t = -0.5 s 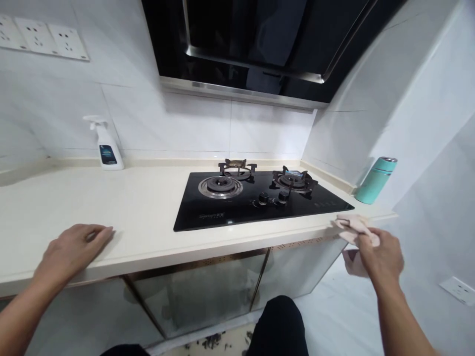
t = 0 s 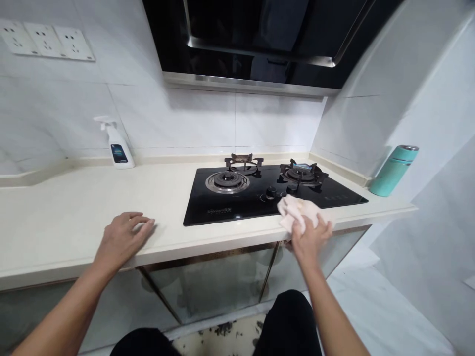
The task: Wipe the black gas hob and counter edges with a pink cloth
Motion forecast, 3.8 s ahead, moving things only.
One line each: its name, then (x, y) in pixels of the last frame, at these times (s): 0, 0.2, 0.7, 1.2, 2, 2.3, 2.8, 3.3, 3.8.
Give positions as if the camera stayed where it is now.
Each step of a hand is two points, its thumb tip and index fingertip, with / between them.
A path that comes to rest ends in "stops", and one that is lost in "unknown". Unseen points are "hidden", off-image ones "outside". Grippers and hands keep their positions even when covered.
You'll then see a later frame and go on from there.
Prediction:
pink cloth: (300, 215) (250, 224) (227, 234) (226, 234) (66, 276) (60, 285) (232, 244) (152, 264) (211, 228)
left hand: (149, 223)/(146, 224) (147, 222)/(143, 225) (239, 253)/(244, 228) (253, 256)/(254, 229) (84, 292)/(87, 248) (91, 291)/(91, 249) (250, 254)/(248, 231) (172, 269)/(166, 240) (203, 204)/(197, 197)
right hand: (296, 223)/(300, 216) (243, 236)/(250, 224) (247, 252)/(248, 228) (254, 211)/(249, 215) (255, 216)/(253, 217) (256, 214)/(253, 216) (255, 214)/(252, 216) stops

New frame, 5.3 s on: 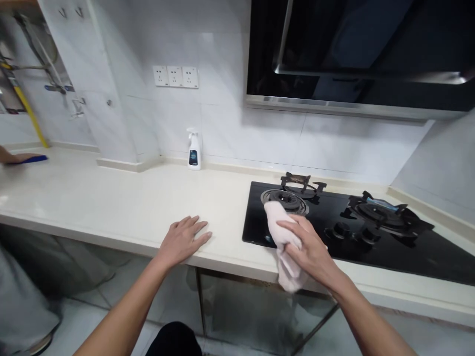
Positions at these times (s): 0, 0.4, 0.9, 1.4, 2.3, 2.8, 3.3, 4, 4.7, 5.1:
pink cloth: (286, 244) (294, 232) (338, 264) (433, 281) (301, 271) (279, 276) (276, 303) (293, 323) (311, 269) (319, 271)
left hand: (208, 235)/(207, 225) (203, 233)/(204, 222) (202, 233)/(202, 222) (203, 231)/(202, 220) (206, 231)/(205, 223) (274, 250)/(270, 226) (271, 283)/(268, 267) (300, 296)/(288, 273) (330, 299)/(334, 256) (339, 298)/(344, 267)
right hand: (284, 246)/(271, 226) (287, 223)/(283, 215) (344, 267)/(334, 253) (432, 273)/(432, 263) (301, 267)/(297, 255) (283, 260)/(281, 249) (282, 293)/(282, 284) (316, 305)/(315, 299) (370, 256)/(359, 254) (375, 274)/(360, 263)

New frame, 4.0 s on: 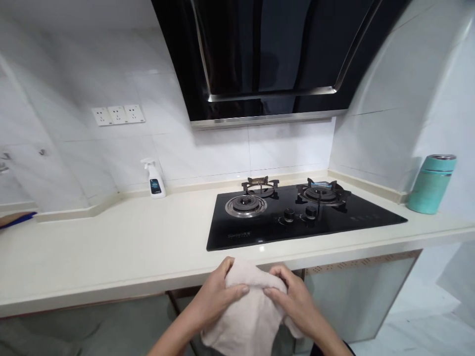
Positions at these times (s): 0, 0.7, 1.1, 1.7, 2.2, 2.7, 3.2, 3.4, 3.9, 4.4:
pink cloth: (251, 309) (271, 258) (278, 257) (165, 277) (177, 276) (281, 264) (173, 281) (158, 280) (265, 263) (271, 269)
left hand: (250, 283)/(245, 267) (289, 279)/(286, 240) (295, 274)/(294, 247) (169, 300)/(173, 257) (178, 297)/(184, 263) (283, 277)/(283, 255) (173, 290)/(170, 261) (157, 292)/(156, 265) (263, 281)/(263, 252) (265, 280)/(264, 252)
right hand: (269, 287)/(270, 282) (309, 231)/(306, 232) (316, 244)/(310, 240) unknown

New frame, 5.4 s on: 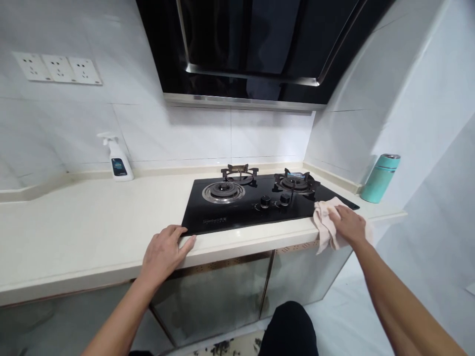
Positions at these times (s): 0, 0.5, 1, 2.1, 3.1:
pink cloth: (334, 223) (281, 233) (330, 214) (246, 214) (205, 213)
left hand: (191, 237)/(186, 232) (190, 239)/(187, 232) (191, 240)/(187, 232) (189, 242)/(188, 234) (191, 242)/(178, 220)
right hand: (330, 213)/(329, 209) (273, 224)/(268, 216) (316, 197)/(322, 195) (236, 200)/(240, 199) (176, 215)/(179, 209)

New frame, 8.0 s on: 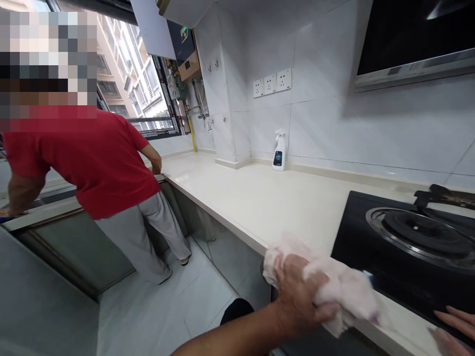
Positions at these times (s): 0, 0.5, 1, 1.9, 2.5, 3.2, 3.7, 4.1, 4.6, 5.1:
pink cloth: (319, 284) (252, 242) (231, 224) (404, 340) (413, 335) hidden outside hidden hidden hidden
left hand: (333, 310)/(319, 278) (251, 251)/(250, 232) (230, 230)/(232, 217) outside (345, 260)/(348, 250) (361, 281)/(353, 259) (349, 274)/(349, 255) (340, 267)/(345, 254) (344, 270)/(345, 254) (353, 272)/(354, 259)

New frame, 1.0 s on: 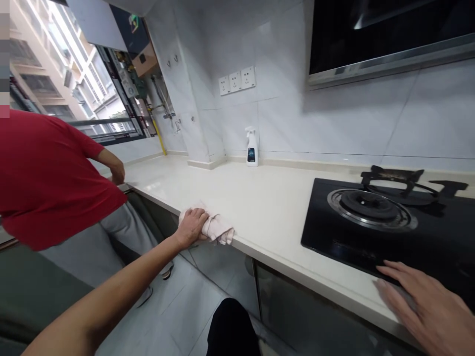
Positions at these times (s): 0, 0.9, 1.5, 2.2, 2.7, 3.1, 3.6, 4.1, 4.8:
pink cloth: (209, 227) (360, 298) (365, 292) hidden (399, 300) outside hidden hidden outside
left hand: (209, 234)/(210, 220) (410, 335)/(402, 309) (312, 242)/(314, 232) (326, 257)/(319, 240) (317, 253)/(316, 237) (310, 248)/(313, 236) (313, 250)/(313, 236) (319, 251)/(320, 239) (322, 254)/(320, 239)
right hand: (379, 291)/(376, 272) (432, 295)/(412, 275) (308, 284)/(315, 257) unknown

